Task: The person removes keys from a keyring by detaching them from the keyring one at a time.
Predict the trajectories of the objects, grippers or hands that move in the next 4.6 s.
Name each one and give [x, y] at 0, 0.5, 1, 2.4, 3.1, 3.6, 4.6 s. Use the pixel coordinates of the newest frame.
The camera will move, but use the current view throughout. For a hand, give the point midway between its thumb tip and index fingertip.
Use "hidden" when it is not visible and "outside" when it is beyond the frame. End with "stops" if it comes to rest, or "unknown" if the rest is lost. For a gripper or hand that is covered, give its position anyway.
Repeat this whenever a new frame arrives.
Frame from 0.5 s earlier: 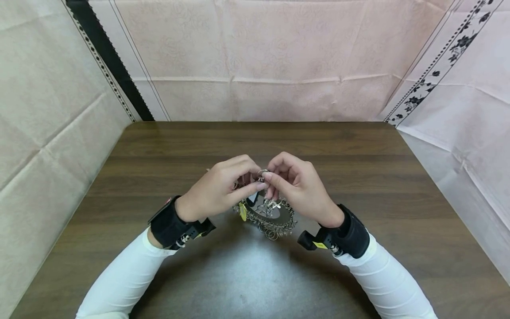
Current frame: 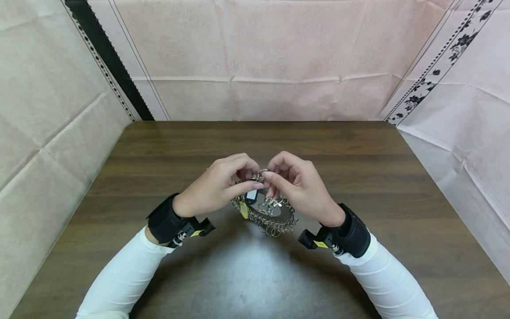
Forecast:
large metal keyring with many clips: [265, 205] [264, 207] [263, 208] [263, 219] stops
left hand: [259, 183] [255, 181] [254, 179] [244, 178] [246, 179] [253, 181] [248, 180]
right hand: [263, 177] [262, 179] [262, 181] [257, 183] stops

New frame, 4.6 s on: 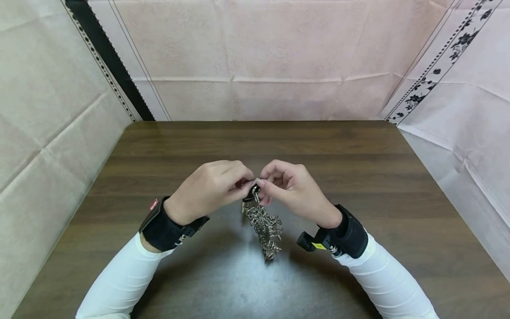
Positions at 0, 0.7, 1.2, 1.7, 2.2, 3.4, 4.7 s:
large metal keyring with many clips: [263, 222] [262, 216] [262, 213] [263, 211] [263, 206] [258, 206] [256, 202]

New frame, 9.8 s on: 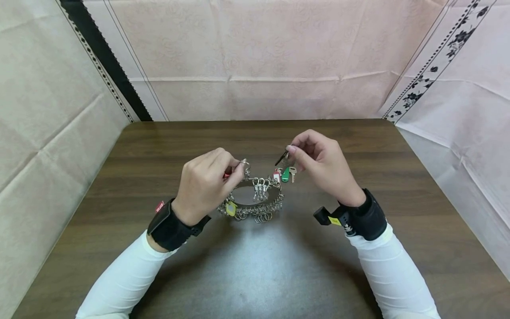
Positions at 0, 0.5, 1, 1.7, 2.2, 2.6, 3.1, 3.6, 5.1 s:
large metal keyring with many clips: [250, 196] [251, 198] [249, 198] [247, 198] [246, 198] [246, 197] [247, 200] [251, 203] [272, 193]
key with black tag: [283, 158] [291, 154] [298, 160] [301, 166] [303, 164] [303, 164] [303, 164] [303, 164] hidden
left hand: [235, 166] [236, 168] [237, 168] [237, 170] [236, 168] [237, 168] [241, 173] [243, 176] [254, 188]
right hand: [288, 150] [295, 146] [302, 153] [309, 159] [303, 154] [269, 167] [253, 181] [255, 181] [275, 162]

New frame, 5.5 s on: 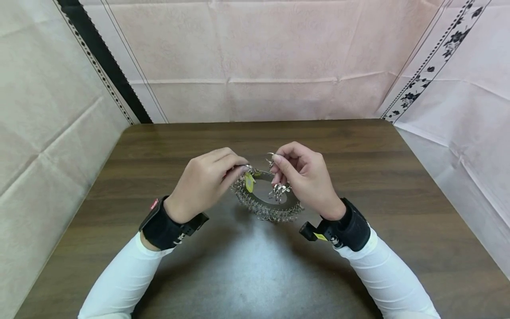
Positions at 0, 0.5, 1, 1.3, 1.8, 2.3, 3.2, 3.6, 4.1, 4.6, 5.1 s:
large metal keyring with many clips: [269, 192] [260, 188] [256, 186] [256, 188] [254, 189] [252, 191] [251, 190] [252, 189] [257, 189] stops
left hand: [246, 168] [253, 150] [257, 153] [258, 157] [257, 156] [258, 158] [257, 160] [258, 159] [260, 161] [260, 160] [262, 164]
right hand: [272, 162] [273, 155] [272, 155] [271, 160] [266, 165] [259, 173] [259, 169] [259, 170] [263, 163] stops

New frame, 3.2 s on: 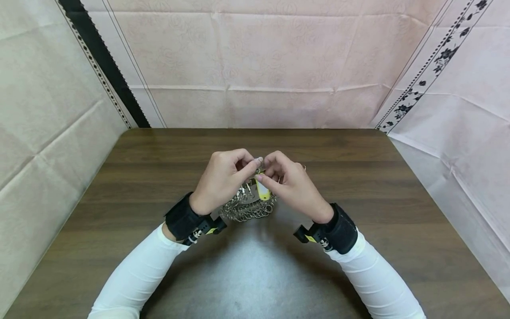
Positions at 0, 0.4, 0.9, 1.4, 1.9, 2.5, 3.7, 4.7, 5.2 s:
large metal keyring with many clips: [249, 195] [250, 194] [255, 195] [255, 195] [257, 197] [255, 200] [255, 200] [259, 204] [258, 205]
right hand: [258, 174] [257, 175] [262, 168] [264, 166] [265, 167] [259, 173] stops

